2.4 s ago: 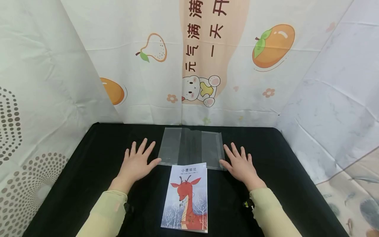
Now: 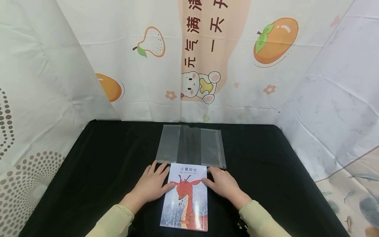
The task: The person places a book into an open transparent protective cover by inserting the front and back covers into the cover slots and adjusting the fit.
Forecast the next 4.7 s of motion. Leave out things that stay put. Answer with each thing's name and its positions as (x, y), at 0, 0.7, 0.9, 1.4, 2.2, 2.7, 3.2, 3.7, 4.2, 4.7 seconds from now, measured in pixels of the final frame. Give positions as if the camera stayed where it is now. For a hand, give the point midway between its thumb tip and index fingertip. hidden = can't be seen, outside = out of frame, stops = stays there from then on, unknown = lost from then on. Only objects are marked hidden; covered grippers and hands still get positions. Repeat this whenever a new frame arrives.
book with red deer illustration: (186, 196) (186, 195) (187, 195) (187, 194) (187, 190) (187, 184) (189, 179) (189, 176) (190, 175) (191, 174)
left hand: (175, 178) (175, 176) (176, 176) (176, 173) (175, 168) (173, 162) (174, 158) (174, 156) stops
right hand: (208, 179) (208, 180) (208, 180) (208, 181) (209, 173) (208, 167) (210, 167) (209, 173) stops

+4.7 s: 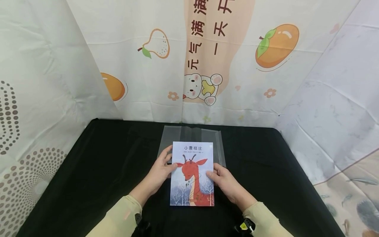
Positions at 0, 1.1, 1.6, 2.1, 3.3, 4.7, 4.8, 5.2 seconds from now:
book with red deer illustration: (192, 173) (197, 161) (198, 154) (202, 149) (204, 139) (207, 145) stops
left hand: (177, 154) (182, 146) (183, 143) (188, 149) (191, 141) (196, 148) stops
right hand: (210, 170) (214, 158) (215, 152) (218, 146) (220, 142) (223, 147) stops

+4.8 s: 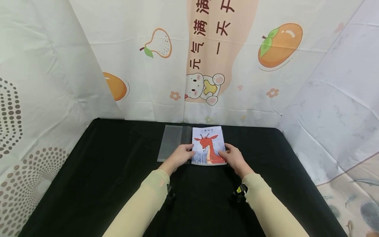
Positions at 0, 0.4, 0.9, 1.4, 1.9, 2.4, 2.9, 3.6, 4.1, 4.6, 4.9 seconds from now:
transparent plastic book cover: (187, 140) (187, 140) (187, 140) (187, 140) (187, 140) (187, 140) (187, 140) (189, 146) (189, 147) (189, 149) (188, 150)
left hand: (198, 149) (199, 150) (199, 152) (197, 153) (195, 151) (185, 146) unknown
right hand: (226, 148) (226, 149) (225, 150) (224, 153) (224, 152) (220, 149) (216, 153) (214, 156) (214, 156) unknown

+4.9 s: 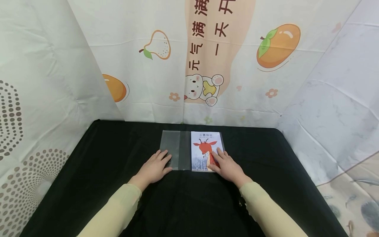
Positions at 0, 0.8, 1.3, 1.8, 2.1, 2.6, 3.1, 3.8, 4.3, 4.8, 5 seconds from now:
book with red deer illustration: hidden (207, 155) (208, 159) (209, 161) stops
transparent plastic book cover: (188, 151) (188, 155) (188, 158) (188, 161) stops
left hand: (174, 163) (173, 170) (174, 175) (175, 179) unknown

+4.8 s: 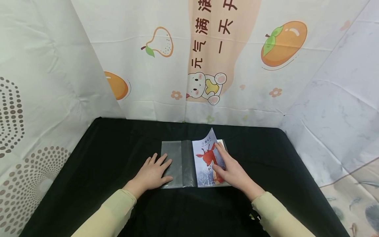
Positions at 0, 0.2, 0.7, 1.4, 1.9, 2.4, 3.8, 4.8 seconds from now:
right hand: (218, 156) (216, 155) (214, 156) (212, 156) (205, 160) (201, 163) (195, 168) (193, 170)

